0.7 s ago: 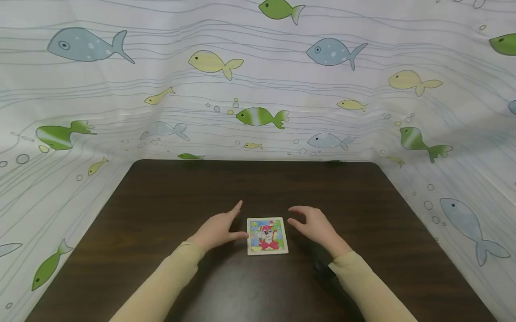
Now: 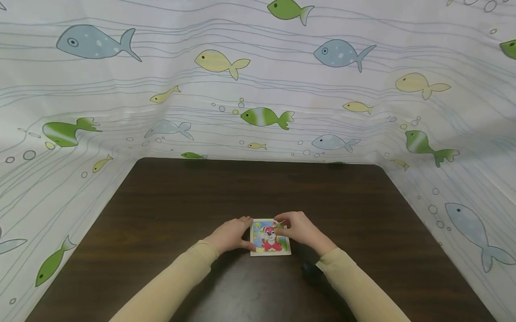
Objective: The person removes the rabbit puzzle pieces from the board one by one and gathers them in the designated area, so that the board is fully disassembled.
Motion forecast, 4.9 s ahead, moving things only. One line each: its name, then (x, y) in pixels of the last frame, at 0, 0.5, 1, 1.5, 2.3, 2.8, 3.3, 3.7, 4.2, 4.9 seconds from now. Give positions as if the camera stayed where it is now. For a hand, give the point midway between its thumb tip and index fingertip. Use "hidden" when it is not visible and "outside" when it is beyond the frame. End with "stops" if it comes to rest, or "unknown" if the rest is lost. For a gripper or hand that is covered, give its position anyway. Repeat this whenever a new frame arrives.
left hand: (250, 236) (250, 238) (250, 238) (250, 239) (249, 241) (247, 246) (246, 247) (247, 247) (248, 241) (245, 247)
right hand: (270, 228) (263, 226) (255, 227) (251, 230) (251, 232) (252, 232) (250, 232) stops

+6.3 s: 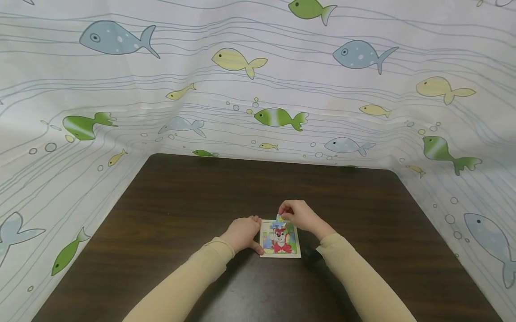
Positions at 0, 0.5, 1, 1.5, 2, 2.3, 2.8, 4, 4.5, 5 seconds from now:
blue and yellow corner puzzle piece: (281, 218) (299, 222) (310, 225) stops
right hand: (276, 217) (296, 219) (305, 222) (304, 222) (295, 221) (283, 223) (270, 228) stops

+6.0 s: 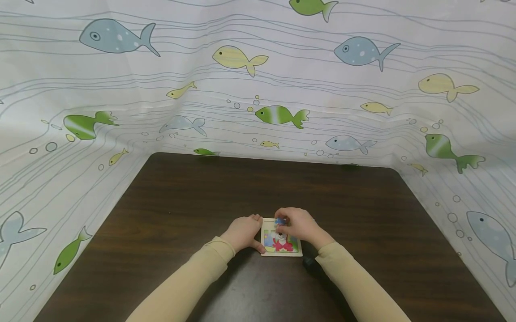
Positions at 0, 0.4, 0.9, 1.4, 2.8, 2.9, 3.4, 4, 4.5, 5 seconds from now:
blue and red edge puzzle piece: (281, 223) (280, 223) (279, 223) (278, 223) (315, 221) (319, 221) (327, 224) stops
right hand: (271, 227) (271, 229) (272, 227) (273, 226) (311, 218) (315, 218) (324, 222) (324, 224) (318, 220) (295, 225)

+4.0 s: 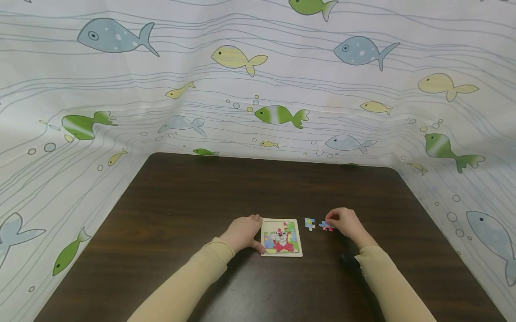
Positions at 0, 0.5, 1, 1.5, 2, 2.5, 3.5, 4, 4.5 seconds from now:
right hand: (324, 224) (318, 220) (295, 225) (284, 228) stops

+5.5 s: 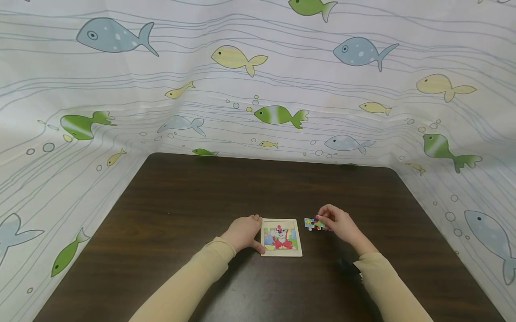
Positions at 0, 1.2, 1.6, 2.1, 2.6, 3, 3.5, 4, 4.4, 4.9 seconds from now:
green corner puzzle piece: (320, 223) (345, 230) stops
right hand: (315, 219) (342, 227) (340, 225) (341, 226) (334, 221) (323, 218) (306, 221) (289, 223) (277, 229) (265, 234)

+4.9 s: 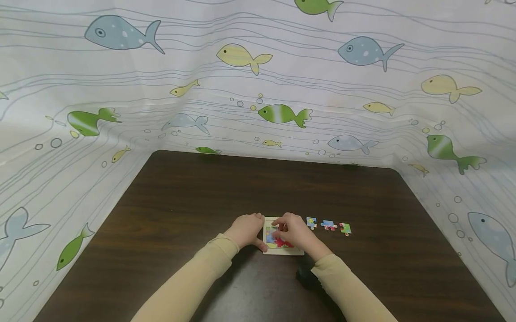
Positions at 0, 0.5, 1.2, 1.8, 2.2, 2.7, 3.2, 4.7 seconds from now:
pale green and blue edge puzzle piece: (271, 233) (272, 231) (272, 230) (272, 228) (274, 227) (285, 228) (298, 229) (314, 236)
right hand: (268, 232) (267, 235) (268, 235) (270, 231) (272, 228) (285, 227) (297, 227) (313, 234)

